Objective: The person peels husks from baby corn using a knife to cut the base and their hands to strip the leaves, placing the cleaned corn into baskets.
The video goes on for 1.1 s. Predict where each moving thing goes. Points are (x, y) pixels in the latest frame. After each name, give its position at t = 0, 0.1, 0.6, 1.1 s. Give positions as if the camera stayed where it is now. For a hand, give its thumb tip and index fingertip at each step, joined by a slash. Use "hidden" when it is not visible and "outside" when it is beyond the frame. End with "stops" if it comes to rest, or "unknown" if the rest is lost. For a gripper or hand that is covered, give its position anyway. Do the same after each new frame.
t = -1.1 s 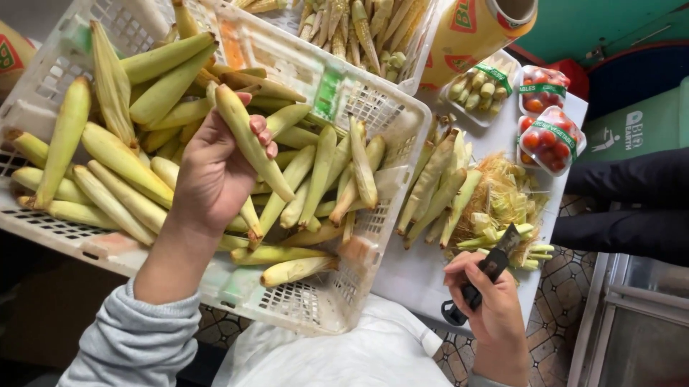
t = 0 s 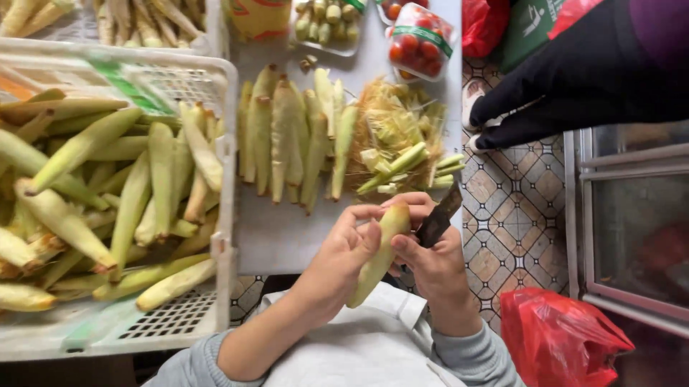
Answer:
pale green baby corn in husk: (379, 256) (405, 236) (439, 251) (340, 245)
black-handled knife: (434, 226) (454, 224) (484, 226) (466, 236)
left hand: (375, 226)/(387, 216) (403, 228)/(403, 211) (443, 235)/(435, 214) (359, 251)/(356, 230)
right hand: (395, 239)/(389, 223) (415, 232)/(410, 215) (451, 243)/(444, 222) (446, 233)/(431, 230)

